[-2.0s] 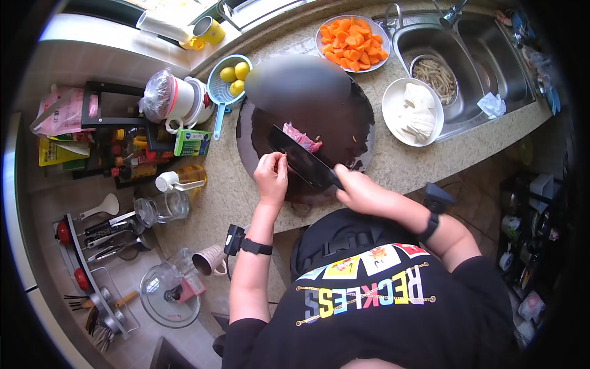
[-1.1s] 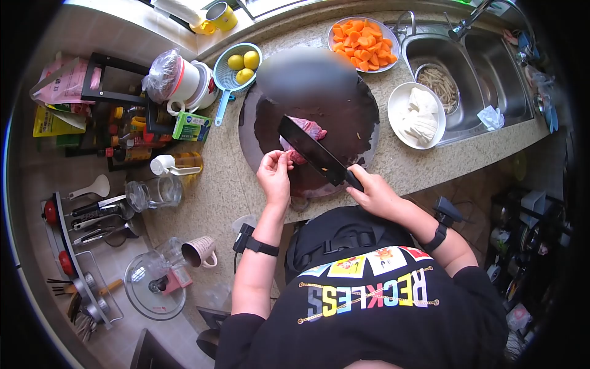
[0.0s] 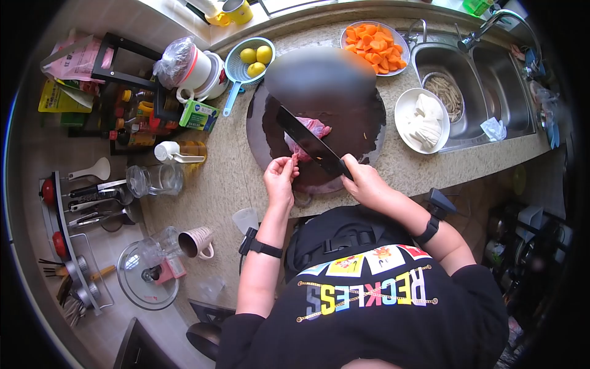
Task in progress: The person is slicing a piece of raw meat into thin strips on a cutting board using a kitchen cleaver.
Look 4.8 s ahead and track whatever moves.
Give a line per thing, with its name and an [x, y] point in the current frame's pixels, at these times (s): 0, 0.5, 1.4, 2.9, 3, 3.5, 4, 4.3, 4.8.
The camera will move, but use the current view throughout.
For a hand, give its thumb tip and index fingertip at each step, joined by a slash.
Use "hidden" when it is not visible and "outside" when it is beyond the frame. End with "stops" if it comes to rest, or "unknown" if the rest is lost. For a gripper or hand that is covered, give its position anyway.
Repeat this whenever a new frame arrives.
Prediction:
black kitchen cleaver: [310, 143] [324, 144] [312, 166] [294, 153] [307, 153] [322, 150] [333, 148] [325, 172] [299, 165]
piece of raw meat: [308, 135] [300, 136] [305, 136] [304, 135] [307, 133] [304, 138] [297, 139] [306, 137] [305, 141]
left hand: [289, 156]/[290, 155] [301, 149]/[297, 144] [290, 154]/[290, 156] [290, 164]/[289, 165] [289, 163]/[289, 164] [302, 155]/[294, 149] [294, 146]/[298, 153] [296, 162]/[298, 166] [293, 171]/[295, 173]
right hand: [343, 175]/[347, 163] [353, 179]/[356, 168] [358, 193]/[357, 183] [342, 175]/[338, 166] [350, 178]/[350, 168] [358, 184]/[361, 174] [368, 185]/[372, 173] [367, 198]/[367, 187] [342, 185]/[342, 174]

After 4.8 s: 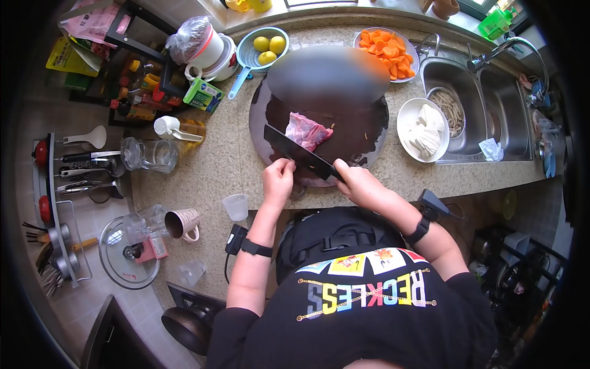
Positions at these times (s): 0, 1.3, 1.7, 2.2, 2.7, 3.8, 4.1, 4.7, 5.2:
black kitchen cleaver: [299, 154] [300, 174] [304, 177] [302, 174] [282, 167] [276, 163] [292, 168] [267, 156] [296, 169]
piece of raw meat: [307, 132] [300, 142] [299, 150] [299, 143] [296, 145] [296, 141] [297, 141] [296, 139] [301, 136]
left hand: [292, 160]/[293, 162] [288, 172]/[293, 172] [288, 173]/[292, 176] [285, 172]/[289, 175] [282, 172]/[286, 174] [281, 174]/[283, 175] [285, 176]/[287, 178] [281, 176]/[282, 177] [272, 177]/[273, 176]
right hand: [340, 179]/[341, 168] [351, 192]/[346, 184] [358, 194]/[351, 185] [357, 192]/[348, 184] [334, 181]/[327, 174] [327, 175]/[322, 170] [343, 181]/[336, 174] [314, 169]/[309, 165] [344, 187]/[337, 179]

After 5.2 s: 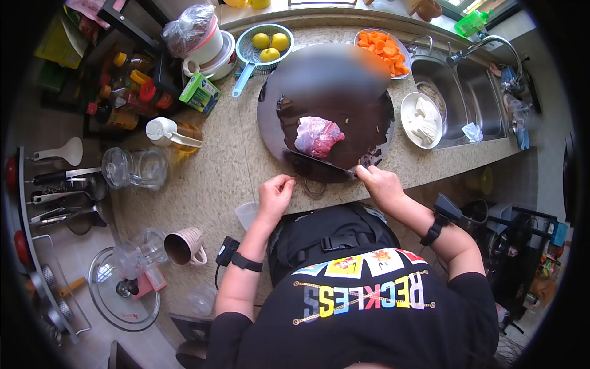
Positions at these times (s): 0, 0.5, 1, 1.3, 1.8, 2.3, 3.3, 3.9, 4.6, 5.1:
black kitchen cleaver: [318, 167] [378, 134] [477, 148] [512, 174] [525, 166] [532, 192] [532, 202] [536, 190] [536, 177] [505, 199]
small meat trimming: [293, 183] [318, 146] [424, 117] [487, 133] [511, 133] [525, 176] hidden hidden hidden hidden
left hand: [291, 179]/[291, 178] [316, 148]/[319, 139] [424, 112]/[424, 110] [488, 129]/[487, 126] [512, 130]/[511, 129] [526, 173]/[526, 173] [515, 182]/[514, 183] [523, 177]/[521, 177] [518, 176]/[517, 172] [457, 244]/[456, 238]
right hand: [369, 178]/[363, 171] [391, 179]/[395, 172] [472, 188]/[473, 183] [504, 204]/[504, 202] [520, 185]/[520, 186] [528, 201]/[528, 203] [532, 205]/[532, 206] [535, 197]/[534, 198] [533, 196]/[533, 193] [505, 219]/[504, 213]

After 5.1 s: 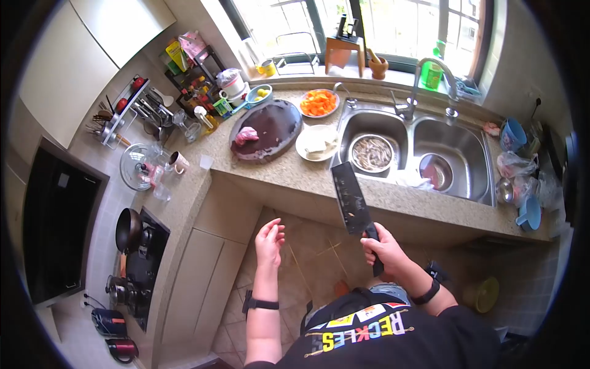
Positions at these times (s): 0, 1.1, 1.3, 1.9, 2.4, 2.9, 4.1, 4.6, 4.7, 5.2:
black kitchen cleaver: [351, 198] [269, 119] [255, 116] [249, 114] [263, 118] [274, 120] stops
piece of raw meat: [246, 136] [246, 136] [246, 136] [246, 136] [250, 133] [255, 119] [255, 129] stops
small translucent plastic cup: [206, 161] [205, 158] [204, 158] [200, 147] stops
left hand: [275, 223]/[277, 218] [212, 162]/[194, 152] [211, 160]/[197, 150] [205, 142]/[188, 137] [246, 138]/[245, 126] [249, 117]/[254, 114] [243, 128]/[245, 129] [247, 125]/[250, 121] [250, 126]/[251, 122] [253, 123]/[253, 123]
right hand: [362, 240]/[366, 234] [271, 139]/[275, 137] [252, 135]/[257, 132] [241, 132]/[246, 130] [256, 139]/[261, 137] [267, 142]/[272, 141] stops

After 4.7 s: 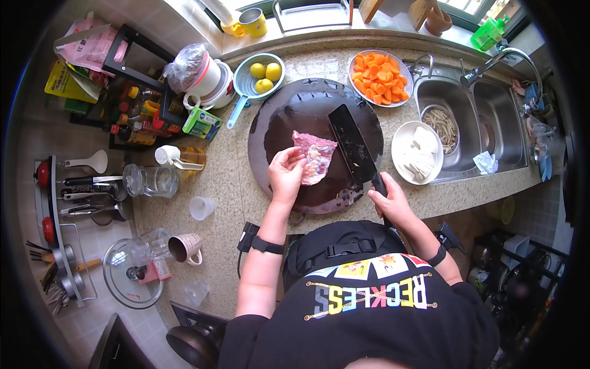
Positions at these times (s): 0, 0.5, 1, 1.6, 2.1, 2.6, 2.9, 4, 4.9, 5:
black kitchen cleaver: [352, 146] [353, 145] [353, 148] [356, 152] [356, 155] [369, 160] [377, 172] [518, 221] [531, 164] [528, 156]
chrome faucet lever: hidden hidden hidden hidden hidden hidden hidden [512, 104] [462, 72] [463, 75]
left hand: [303, 155]/[299, 145] [308, 148]/[305, 148] [308, 168]/[303, 166] [307, 150]/[306, 147] [320, 162]/[320, 159] [339, 195]/[337, 193] [334, 197]/[337, 194] [500, 133]/[499, 133] [453, 53]/[453, 53] [452, 57]/[453, 58]
right hand: [370, 190]/[374, 185] [370, 190]/[375, 184] [370, 192]/[374, 187] [371, 198]/[375, 193] [370, 201]/[374, 195] [376, 206]/[381, 203] [377, 220]/[382, 218] [506, 251]/[508, 249] [531, 189]/[532, 189] [530, 182]/[530, 181]

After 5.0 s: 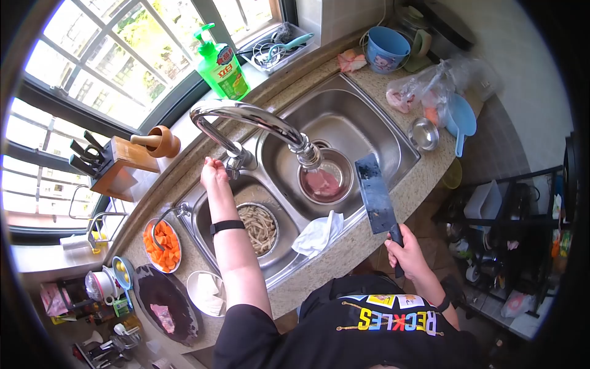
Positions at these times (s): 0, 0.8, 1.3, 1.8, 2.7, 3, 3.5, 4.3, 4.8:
black kitchen cleaver: [375, 195] [333, 163] [297, 155] [316, 171] [360, 187] [371, 193] [299, 250] [158, 285] [156, 324]
chrome faucet lever: [224, 167] [215, 176] [215, 176] [215, 171] [220, 160] [220, 160] [220, 160] hidden hidden
left hand: [208, 153]/[208, 153] [302, 151]/[301, 146] [238, 171]/[225, 173] [230, 160]/[212, 168] [337, 231]/[325, 209] [288, 278]/[273, 268] [193, 338]/[187, 335] [163, 325]/[155, 322] [164, 327]/[157, 322]
right hand: [386, 241]/[390, 235] [348, 187]/[351, 183] [325, 179]/[320, 174] [357, 186]/[339, 177] [385, 210]/[383, 197] [384, 217]/[383, 208] [308, 269]/[308, 264] [185, 308]/[187, 303] [175, 331]/[168, 327]

